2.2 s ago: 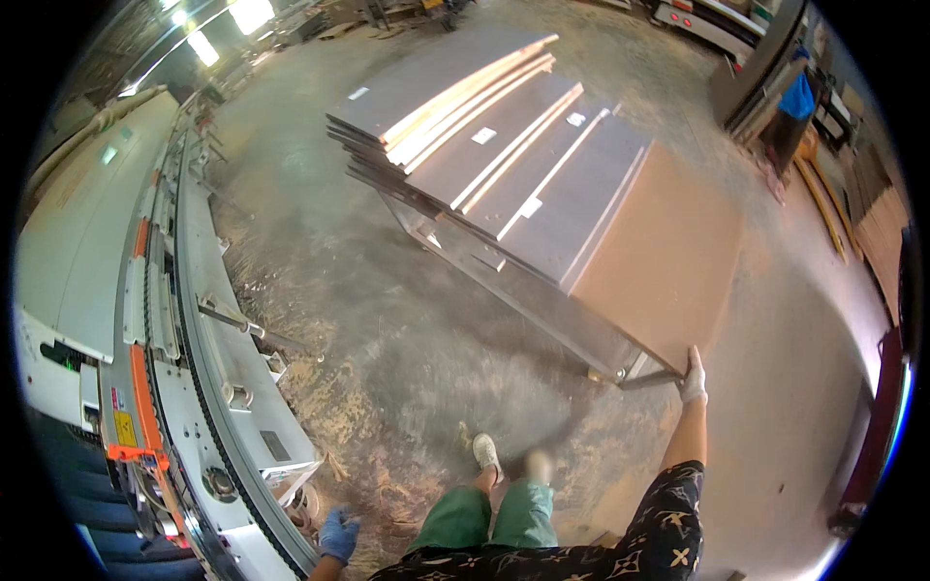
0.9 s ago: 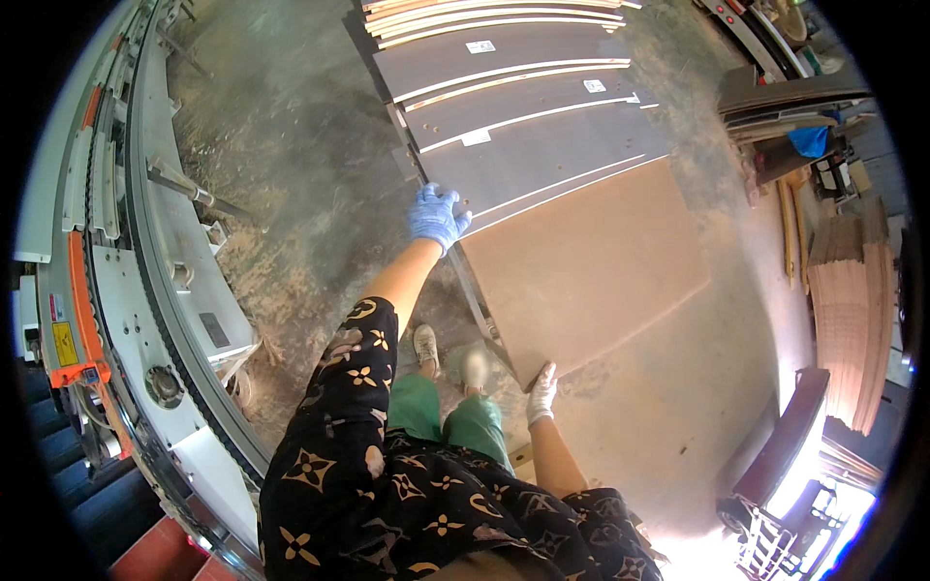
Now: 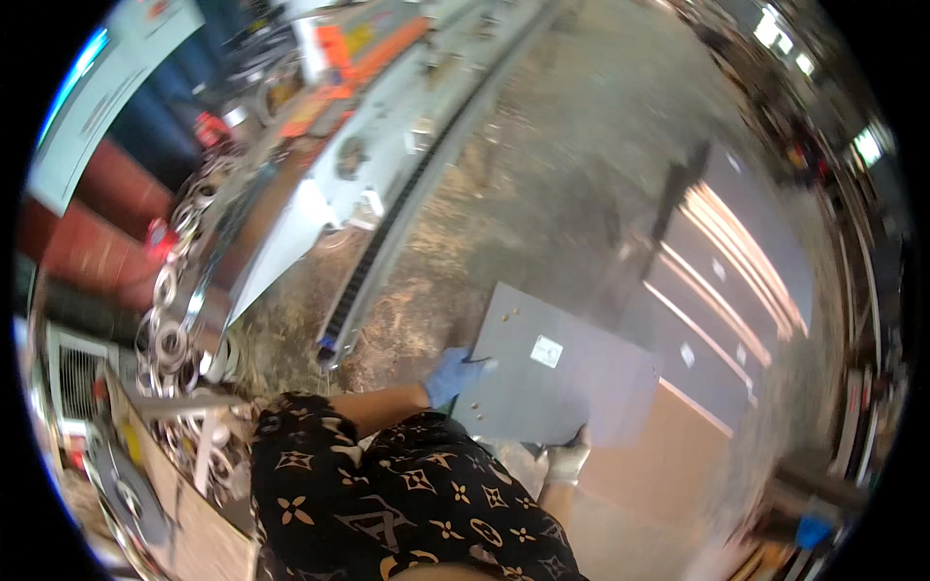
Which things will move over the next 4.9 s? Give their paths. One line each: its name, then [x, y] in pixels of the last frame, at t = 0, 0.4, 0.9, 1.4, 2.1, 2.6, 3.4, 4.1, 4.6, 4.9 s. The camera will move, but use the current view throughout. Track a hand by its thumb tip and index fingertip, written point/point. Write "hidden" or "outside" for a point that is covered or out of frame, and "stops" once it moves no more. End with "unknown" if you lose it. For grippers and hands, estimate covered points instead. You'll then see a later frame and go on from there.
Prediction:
gray panel with white label: [559, 370] [177, 256] [225, 188] [334, 109] outside outside outside outside hidden hidden
gray panel with white label: [703, 317] [703, 317] [703, 317] [703, 317] [700, 331] [690, 340] [671, 364] stops
left hand: [490, 361]/[489, 359] [263, 362]/[269, 353] [301, 300]/[281, 258] [325, 228]/[323, 185] [442, 279]/[439, 252] [448, 300]/[441, 272] [457, 266]/[448, 240] [399, 216]/[375, 192] stops
right hand: [579, 416]/[569, 403] [390, 283]/[384, 284] [335, 190]/[330, 194] [425, 194]/[436, 183] [645, 310]/[635, 312] [634, 339]/[628, 332] [612, 372]/[602, 374] stops

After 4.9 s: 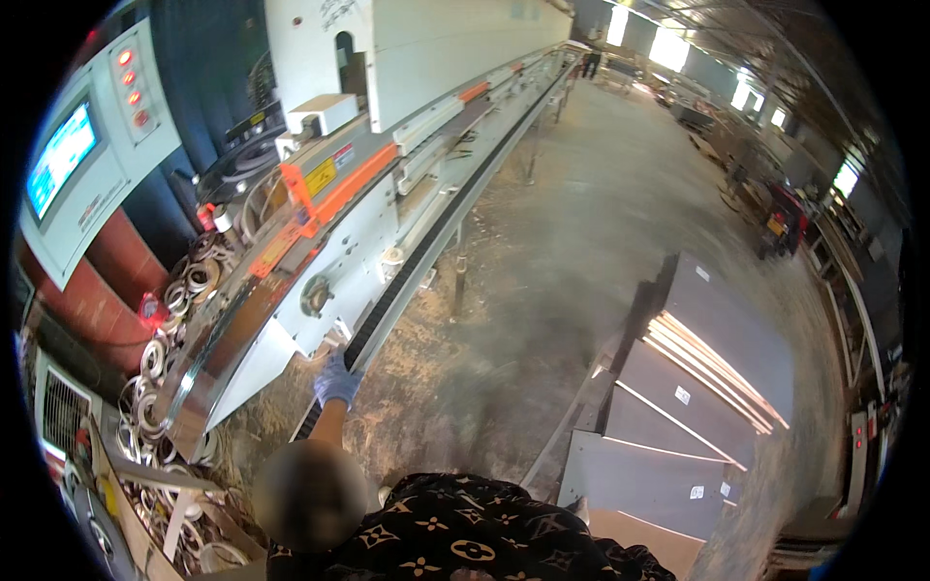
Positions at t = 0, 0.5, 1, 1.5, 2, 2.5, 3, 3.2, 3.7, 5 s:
gray panel with white label: [648, 484] [642, 481] [641, 477] [643, 482] [605, 461] [593, 452] [647, 478] stops
right hand: [586, 496]/[573, 495] [587, 496]/[571, 494] [587, 477]/[573, 478] [586, 488]/[572, 488] [577, 465]/[564, 468] [571, 453]/[561, 456] [583, 496]/[573, 496] stops

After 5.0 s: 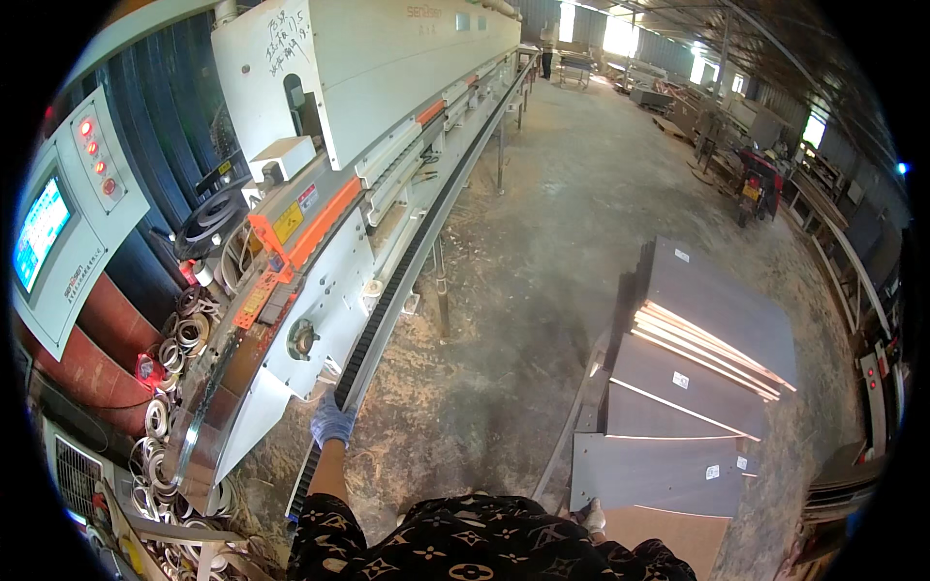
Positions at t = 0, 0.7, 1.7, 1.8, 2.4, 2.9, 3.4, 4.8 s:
gray panel with white label: [655, 472] [655, 471] [656, 473] [658, 472] [658, 471] [655, 472] [653, 470] [520, 531]
left hand: [353, 407]/[329, 386] [351, 410]/[327, 389] [353, 408]/[329, 387] [355, 407]/[331, 386] [353, 408]/[329, 386] [352, 409]/[329, 387] [351, 413]/[327, 392] outside
right hand: [597, 497]/[589, 499] [595, 497]/[588, 497] [600, 495]/[589, 496] [600, 496]/[590, 497] [598, 497]/[588, 500] [600, 497]/[590, 499] [583, 496]/[575, 503] [188, 452]/[182, 441]

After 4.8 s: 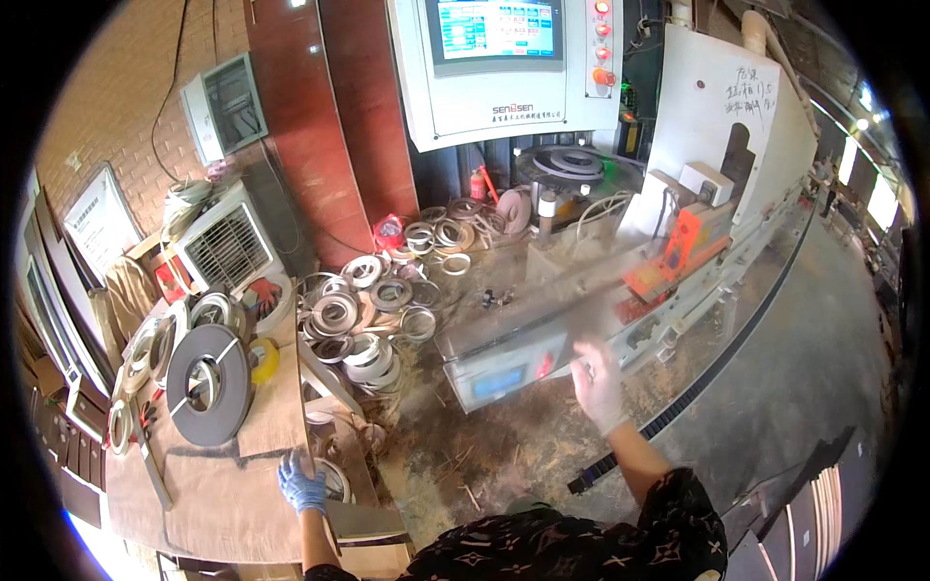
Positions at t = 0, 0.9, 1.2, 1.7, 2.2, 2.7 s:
left hand: [325, 475]/[300, 452] [320, 451]/[288, 430] [324, 432]/[295, 423] [321, 389]/[304, 367] [332, 366]/[319, 343] [412, 422]/[413, 422]
right hand: [577, 360]/[581, 347] [509, 78]/[507, 59] [509, 108]/[512, 90] [489, 125]/[492, 106] [445, 253]/[445, 237] [399, 375]/[396, 369]

